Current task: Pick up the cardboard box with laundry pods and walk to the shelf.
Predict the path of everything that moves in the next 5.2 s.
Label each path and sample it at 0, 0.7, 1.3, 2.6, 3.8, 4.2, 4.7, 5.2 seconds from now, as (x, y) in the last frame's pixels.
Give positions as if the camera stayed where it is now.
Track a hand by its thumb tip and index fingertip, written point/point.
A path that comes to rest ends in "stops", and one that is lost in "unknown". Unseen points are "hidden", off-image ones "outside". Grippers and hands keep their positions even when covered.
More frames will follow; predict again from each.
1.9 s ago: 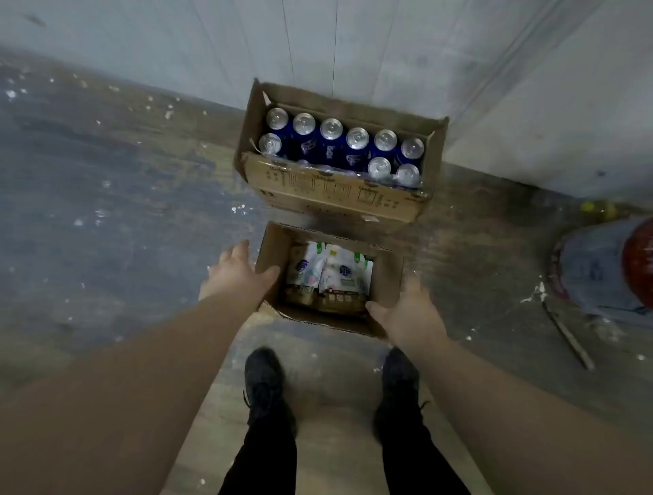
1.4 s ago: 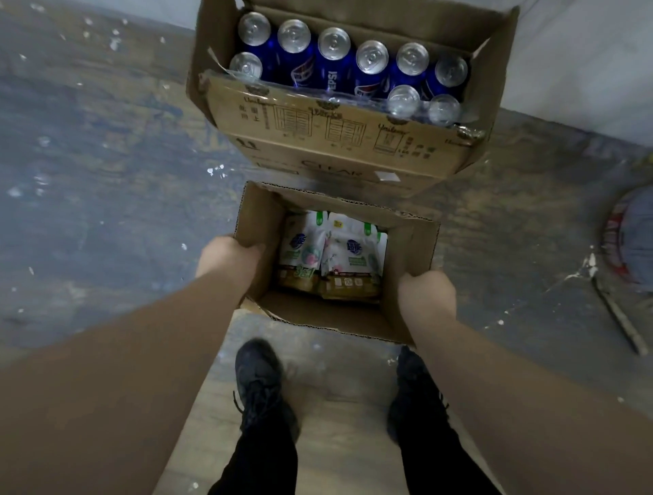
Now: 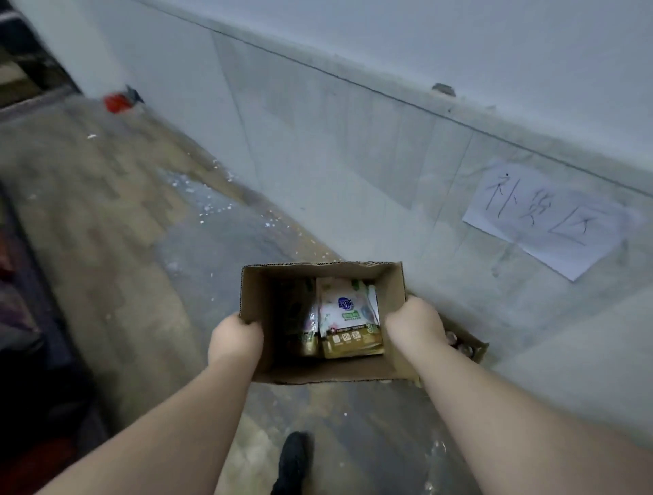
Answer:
small open cardboard box: (324, 322) outside hidden hidden hidden hidden outside outside
left hand: (252, 325)/(257, 330) outside unknown
right hand: (392, 312)/(397, 310) outside unknown

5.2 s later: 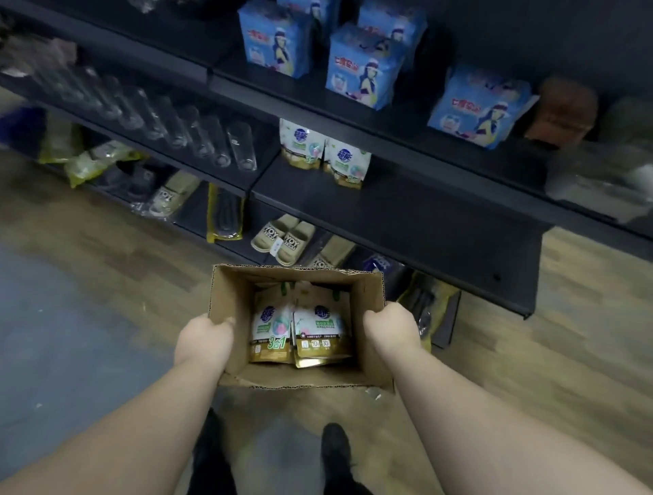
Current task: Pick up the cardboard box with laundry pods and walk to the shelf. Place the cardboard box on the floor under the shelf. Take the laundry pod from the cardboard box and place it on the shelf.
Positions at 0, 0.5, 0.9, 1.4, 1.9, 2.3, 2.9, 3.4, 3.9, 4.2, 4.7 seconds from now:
small open cardboard box: (300, 327) (286, 317) (322, 332) (316, 327) stops
white and gold laundry pod pouch: (272, 324) (272, 324) (272, 324) (272, 324) (272, 324) (272, 324) (299, 315) (306, 322) (312, 311) (328, 279) (379, 198)
left hand: (229, 316)/(224, 324) (240, 283)/(236, 290) (277, 305)/(268, 317) (283, 305)/(284, 304) (294, 293)/(289, 298) (294, 297)/(296, 287) (302, 322)/(298, 315) (302, 322)/(298, 314) (305, 303)/(305, 302) (320, 260)/(325, 261) (363, 187)/(367, 185)
right hand: (373, 314)/(372, 320) (353, 337)/(352, 347) (375, 346)/(375, 355) (352, 329)/(355, 338) (349, 318)/(353, 326) (347, 321)/(359, 313) (305, 329)/(310, 329) (314, 333)/(316, 328) (321, 315)/(321, 309) (339, 274)/(340, 266) (384, 207)/(394, 197)

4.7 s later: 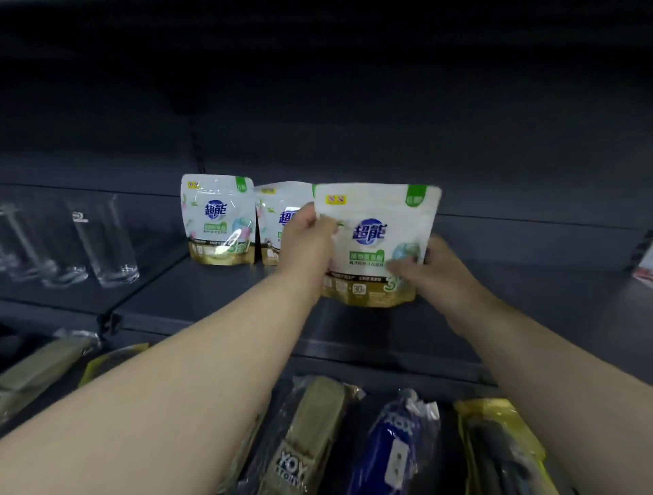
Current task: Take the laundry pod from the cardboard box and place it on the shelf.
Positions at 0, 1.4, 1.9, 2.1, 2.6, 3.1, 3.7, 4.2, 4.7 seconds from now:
white and gold laundry pod pouch: (371, 243) (426, 246) stops
white and gold laundry pod pouch: outside outside outside outside outside outside outside outside (351, 239)
left hand: (334, 230)/(342, 219) (336, 285)/(336, 278) outside outside outside outside outside outside (320, 221)/(320, 210)
right hand: (386, 264)/(395, 245) (380, 292)/(389, 291) outside outside outside outside outside outside (385, 258)/(382, 242)

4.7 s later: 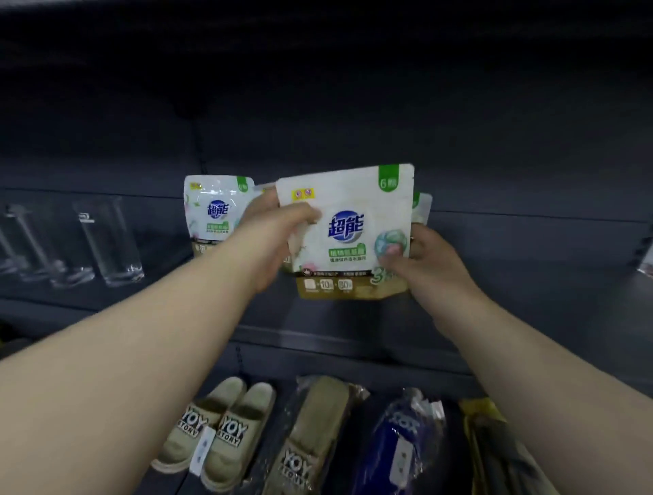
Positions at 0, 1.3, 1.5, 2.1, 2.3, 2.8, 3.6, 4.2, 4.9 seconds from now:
white and gold laundry pod pouch: (349, 233) (481, 248) stops
white and gold laundry pod pouch: outside outside outside outside outside outside outside outside (575, 257)
left hand: (318, 215)/(318, 204) (439, 299)/(441, 265) (437, 297)/(436, 264) (417, 337)/(430, 335) (353, 420)/(367, 426) outside outside outside (547, 276)/(531, 263)
right hand: (383, 251)/(379, 236) (490, 290)/(501, 269) (489, 290)/(501, 270) (460, 344)/(467, 348) (387, 452)/(382, 454) outside outside outside (613, 305)/(613, 270)

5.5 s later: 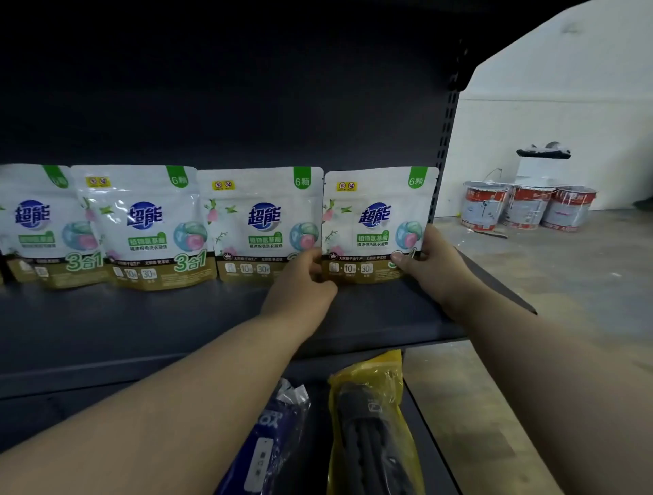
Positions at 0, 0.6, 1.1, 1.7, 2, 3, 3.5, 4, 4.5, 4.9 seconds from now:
white and gold laundry pod pouch: (375, 225) (367, 223) (368, 223) (347, 245) stops
left hand: (333, 281)/(325, 246) (331, 279)/(319, 245) (326, 279)/(317, 245) (229, 360)/(247, 345) outside unknown
right hand: (391, 256)/(398, 236) (387, 268)/(402, 244) (384, 264)/(403, 245) (250, 364)/(255, 370) outside outside outside outside outside outside

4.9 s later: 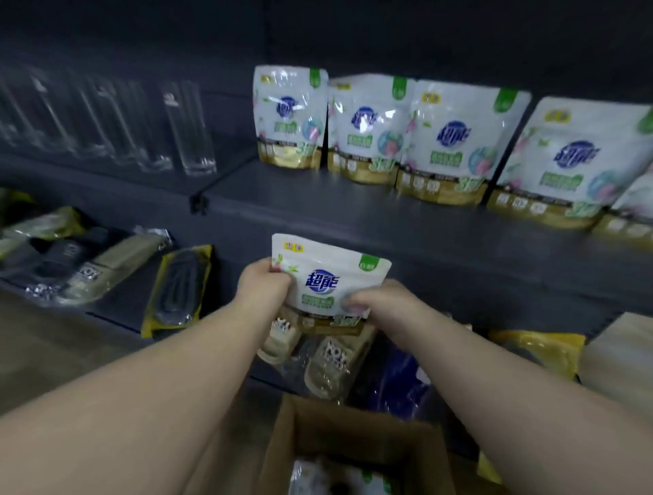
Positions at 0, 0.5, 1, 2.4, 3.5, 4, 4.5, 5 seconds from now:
white and gold laundry pod pouch: (324, 284) (277, 131) (274, 134) stops
white and gold laundry pod pouch: (326, 480) (326, 480) (326, 480) (326, 480) outside (342, 493) (348, 453) (377, 196)
left hand: (287, 286)/(301, 269) (236, 139)/(250, 117) (242, 173)/(247, 154) (311, 298)/(323, 293) unknown
right hand: (340, 308)/(337, 292) (299, 158)/(299, 146) (296, 177)/(297, 161) (330, 303)/(329, 297) outside outside (374, 477)/(368, 463) (402, 222)/(394, 213)

